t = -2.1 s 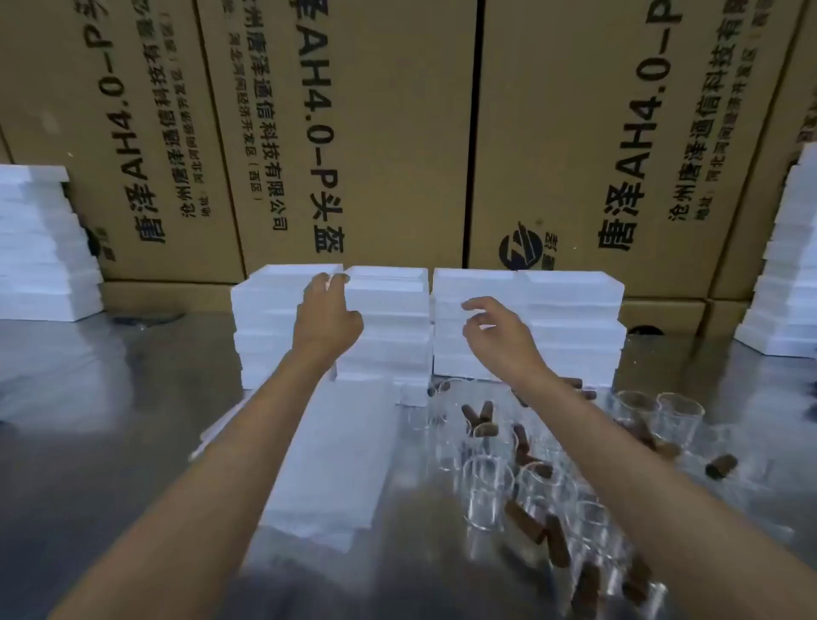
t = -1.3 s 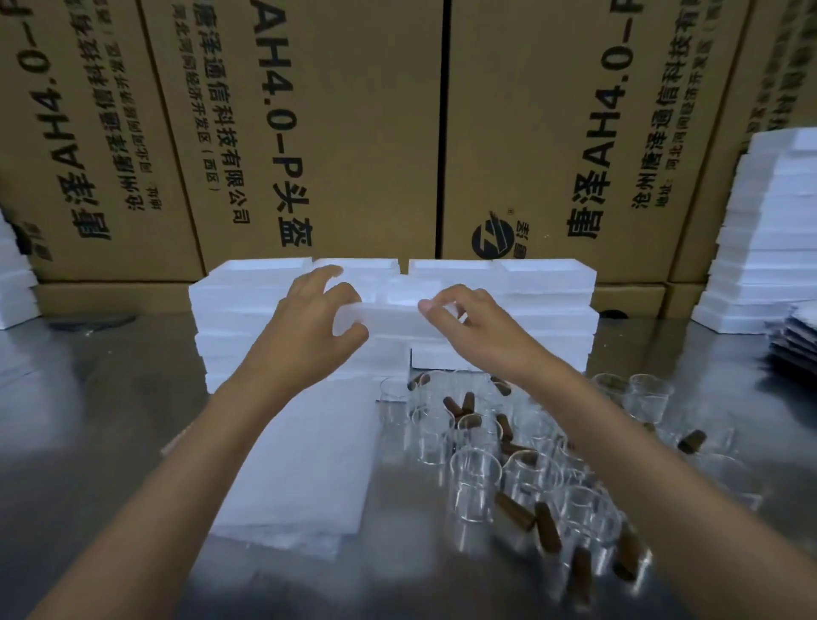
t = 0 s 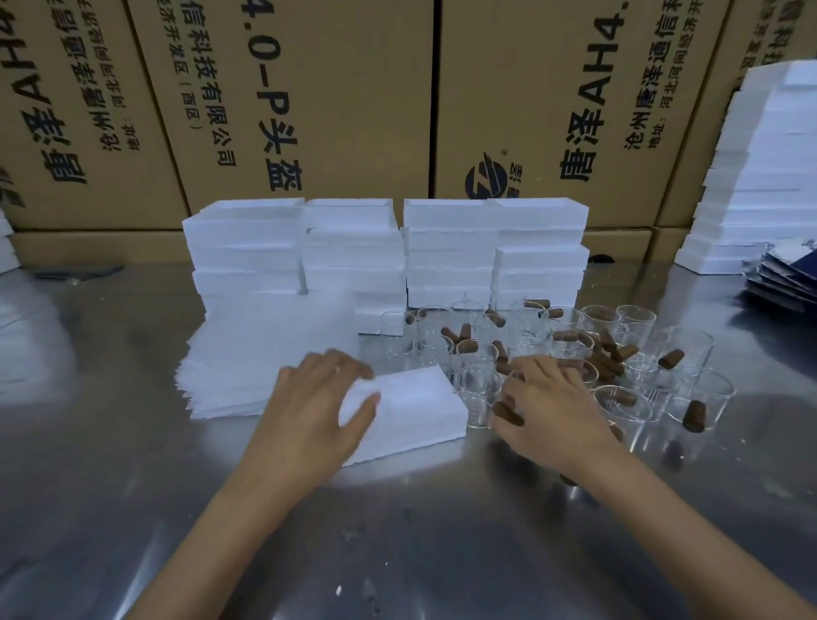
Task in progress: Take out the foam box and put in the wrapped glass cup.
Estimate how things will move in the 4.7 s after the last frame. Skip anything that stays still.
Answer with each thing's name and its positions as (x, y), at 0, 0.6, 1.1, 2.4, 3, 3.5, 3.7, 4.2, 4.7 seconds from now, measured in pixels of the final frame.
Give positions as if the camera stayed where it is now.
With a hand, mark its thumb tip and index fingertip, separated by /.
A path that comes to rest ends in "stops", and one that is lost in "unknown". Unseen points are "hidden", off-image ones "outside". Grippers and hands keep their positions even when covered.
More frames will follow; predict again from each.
glass cup with wooden handle: (523, 390) (457, 302) (380, 295) (395, 321) (374, 299) (359, 305) (330, 294) (404, 375) (442, 448)
bubble wrap bag: (271, 345) (293, 335) (318, 343) (387, 309) (398, 316) (398, 328) (377, 291) (435, 342) (446, 407)
left hand: (376, 393)/(373, 381) (323, 310)/(323, 314) (338, 310)/(352, 313) (354, 302)/(346, 281) (384, 298)/(376, 269) (380, 305)/(372, 292) (346, 278)/(358, 276) (439, 392)/(402, 343) (479, 475)/(435, 429)
right hand: (490, 408)/(502, 402) (470, 318)/(473, 332) (395, 322)/(395, 332) (416, 352)/(412, 366) (411, 348)/(388, 343) (448, 324)/(432, 311) (447, 338)/(467, 290) (471, 321)/(471, 351) (470, 393)/(460, 379)

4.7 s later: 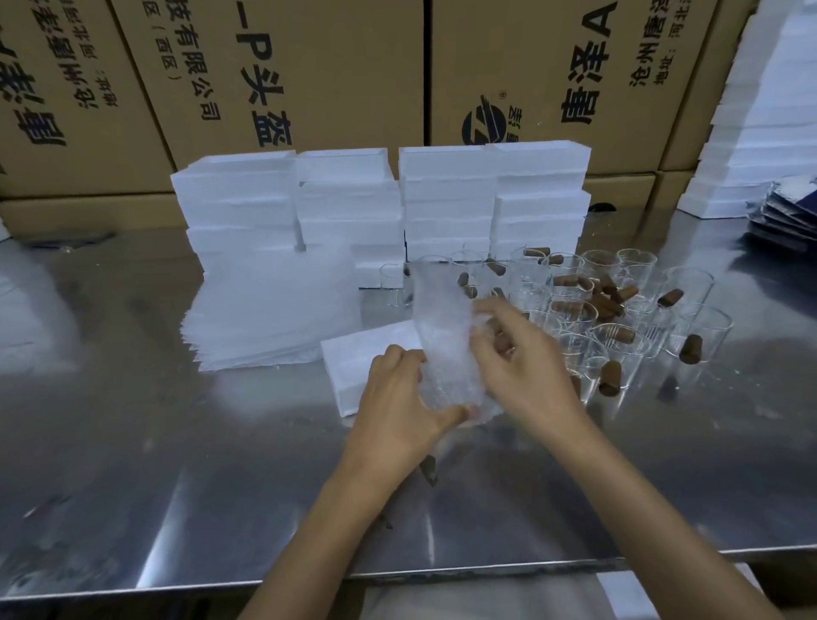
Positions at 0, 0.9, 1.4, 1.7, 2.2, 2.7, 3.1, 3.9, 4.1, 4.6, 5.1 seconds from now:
white foam tray: (377, 363) (377, 363) (377, 363) (377, 363) (377, 363) (377, 363) (377, 363) (377, 363) (377, 363) (377, 363) (416, 403)
white foam lid: (349, 198) (349, 198) (349, 198) (349, 198) (349, 198) (362, 195) (367, 189) (392, 310) (388, 311) (396, 333) (414, 351)
glass cup with wooden handle: (444, 384) (457, 393) (429, 335) (386, 332) (372, 340) (372, 340) (372, 340) hidden hidden hidden hidden
bubble wrap bag: (447, 345) (462, 385) (434, 332) (391, 332) (377, 339) (377, 339) (377, 339) hidden hidden hidden hidden
left hand: (480, 409)/(437, 368) (482, 402)/(458, 382) (446, 352)/(423, 302) (392, 339)/(365, 305) (367, 287)/(356, 259) (331, 223)/(331, 196) (337, 206)/(342, 172) (344, 295)/(326, 285) (336, 296)/(318, 285) (342, 324)/(330, 315) (359, 335)/(350, 318)
right hand: (470, 331)/(460, 318) (488, 403)/(467, 391) (464, 340)/(464, 308) (436, 334)/(427, 315) (432, 288)/(428, 273) (393, 223)/(386, 184) (395, 198)/(391, 180) (435, 295)/(466, 300) (430, 285)/(456, 288) (435, 305)/(447, 306) (459, 318)/(462, 328)

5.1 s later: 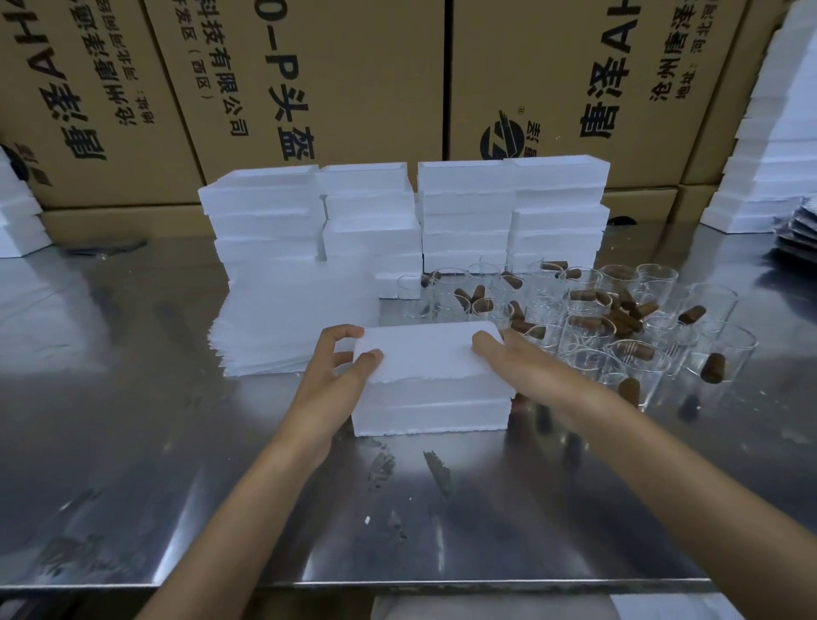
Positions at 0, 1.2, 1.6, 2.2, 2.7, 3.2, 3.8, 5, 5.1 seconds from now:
white foam tray: (431, 414) (162, 431) (99, 401) (122, 395) stops
white foam lid: (430, 362) (158, 387) (97, 359) (107, 354) stops
white foam tray: (373, 235) (373, 235) (373, 235) (380, 231) (407, 213) (412, 373) (425, 396) stops
glass cup with wooden handle: hidden hidden hidden hidden hidden hidden (531, 316) (476, 297) (477, 299)
bubble wrap bag: hidden (297, 309) (297, 309) (297, 309) (297, 309) (297, 309) (312, 305) (416, 302) (413, 301)
left hand: (377, 345)/(369, 328) (239, 418)/(241, 371) (182, 389)/(139, 341) (377, 246)/(375, 221) (395, 238)/(409, 216) (415, 416)/(408, 398) (363, 275)/(341, 272) (463, 311)/(479, 312) (455, 301)/(480, 291)
right hand: (475, 331)/(478, 341) (436, 365)/(427, 380) (440, 367)/(429, 379) (442, 354)/(430, 366) (441, 356)/(427, 368) (504, 311)/(493, 292) (520, 327)/(528, 315) (480, 305)/(476, 320) (485, 320)/(477, 330)

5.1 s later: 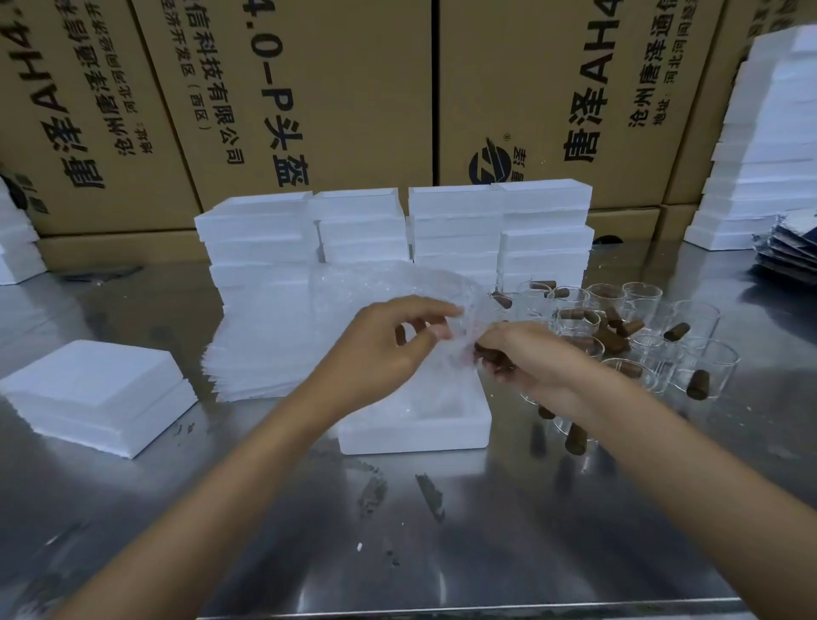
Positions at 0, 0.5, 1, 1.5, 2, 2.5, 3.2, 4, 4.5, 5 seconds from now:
glass cup with wooden handle: (465, 322) (460, 329) (450, 331) (426, 353) (404, 333) (449, 367) (453, 434) (445, 445) (450, 439) (384, 356)
bubble wrap bag: (402, 326) (397, 323) (456, 337) (463, 365) (441, 333) (471, 338) (460, 417) (447, 438) (455, 437) (391, 355)
left hand: (442, 325)/(466, 315) (472, 360)/(483, 354) (414, 298)/(389, 274) (451, 314)/(445, 310) (408, 289)/(423, 291) (455, 385)/(433, 350) (463, 435)/(461, 413) (463, 447)/(446, 461) (473, 462)/(440, 468) (389, 363)/(386, 329)
right hand: (474, 342)/(465, 352) (470, 356)/(464, 349) (475, 341)/(455, 341) (446, 402)/(445, 375) (522, 314)/(512, 288) (474, 340)/(475, 338) (466, 414)/(478, 391) (471, 454)/(459, 451) (493, 447)/(470, 397) (499, 411)/(483, 399)

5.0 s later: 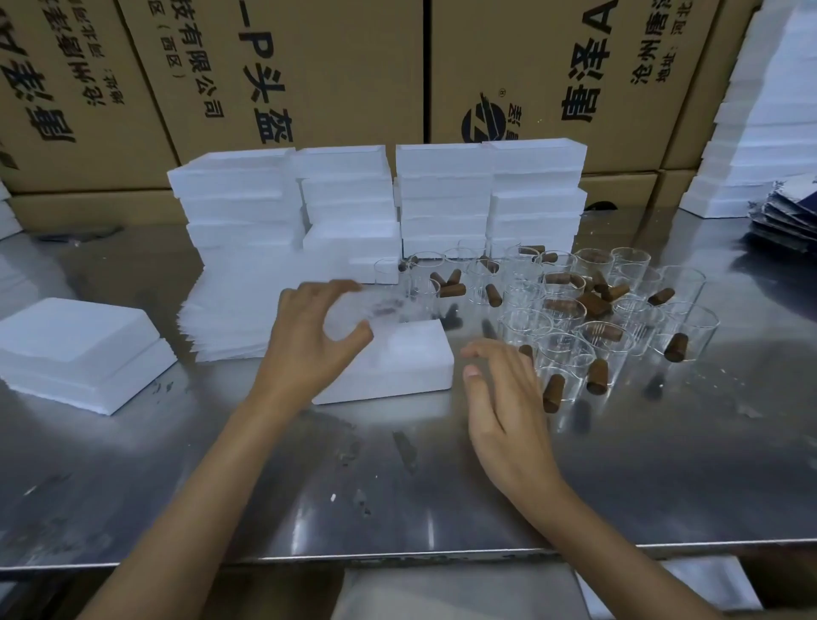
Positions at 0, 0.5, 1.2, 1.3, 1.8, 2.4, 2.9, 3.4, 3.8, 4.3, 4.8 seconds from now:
white foam tray: (383, 363) (383, 363) (383, 363) (383, 363) (383, 363) (383, 363) (383, 363) (383, 363) (380, 378) (301, 417) (190, 403)
white foam lid: (352, 238) (352, 238) (362, 236) (363, 238) (385, 204) (383, 292) (361, 316) (378, 328) (381, 332) (301, 364) (182, 362)
glass cup with wooden handle: (361, 316) (358, 337) (358, 333) (358, 333) (358, 333) hidden hidden hidden hidden hidden hidden
bubble wrap bag: (368, 314) (364, 336) (362, 333) (362, 333) (362, 333) hidden hidden hidden hidden hidden hidden
left hand: (367, 322)/(363, 289) (364, 339)/(371, 313) (359, 242)/(354, 216) (356, 249)/(357, 228) (379, 226)/(382, 211) (359, 329)/(370, 320) (283, 306)/(275, 290) (321, 317)/(317, 317) (323, 329)/(322, 312) (243, 352)/(249, 335) (240, 399)/(211, 358)
right hand: (474, 370)/(459, 358) (442, 389)/(437, 354) (422, 312)/(416, 301) (423, 310)/(415, 300) (431, 305)/(436, 283) (439, 320)/(442, 296) (443, 323)/(441, 301) (440, 330)/(437, 309) (436, 339)/(433, 320) (377, 380)/(346, 360) (321, 343)/(299, 337)

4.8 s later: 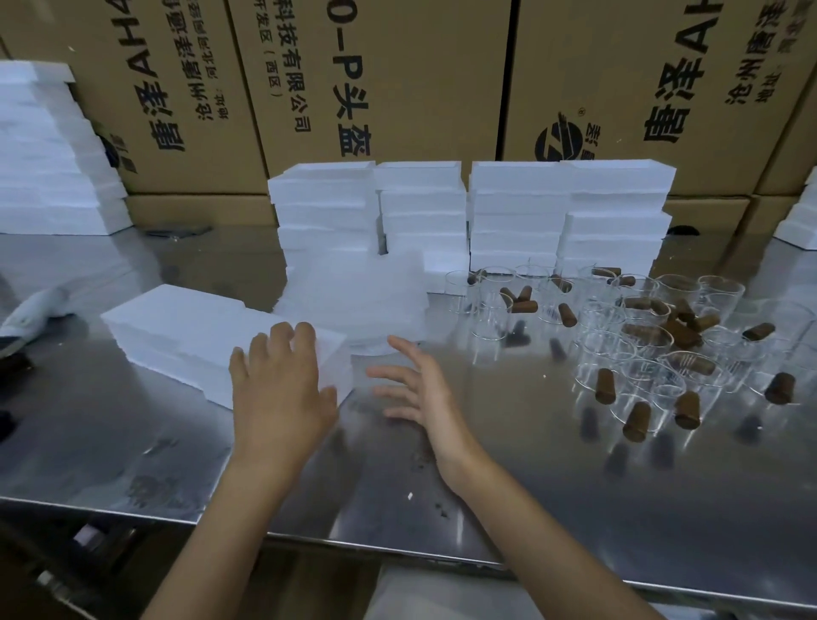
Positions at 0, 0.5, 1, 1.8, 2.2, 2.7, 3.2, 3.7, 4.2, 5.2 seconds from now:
white foam tray: (166, 352) (153, 307) stops
white foam lid: (171, 320) (146, 281) stops
white foam tray: (274, 390) (194, 360) stops
white foam lid: (268, 352) (183, 324) stops
white foam tray: (434, 275) (434, 275) (434, 275) (444, 266) (454, 229) (465, 263) (490, 385) stops
glass cup with wooden handle: hidden hidden hidden hidden hidden (596, 322) (585, 329) (547, 282) (494, 254) (493, 316)
bubble wrap bag: (354, 297) (354, 297) (354, 297) (354, 297) (354, 297) (354, 297) (354, 297) (375, 293) (436, 310) (458, 371)
left hand: (325, 391)/(304, 350) (224, 366)/(207, 332) (341, 207)/(330, 175) (428, 278)/(440, 269) (437, 239)/(447, 233) (456, 301)/(473, 279) (429, 282)/(429, 269) (378, 264)/(384, 272) (426, 268)/(438, 282) (457, 333)/(451, 302)
right hand: (407, 346)/(383, 339) (444, 347)/(422, 350) (487, 332)/(471, 340) (483, 317)/(469, 331) (484, 322)/(469, 333) (552, 329)/(542, 324) (585, 340)/(573, 341) (558, 287)/(551, 292) (511, 267)/(508, 275) (513, 328)/(504, 330)

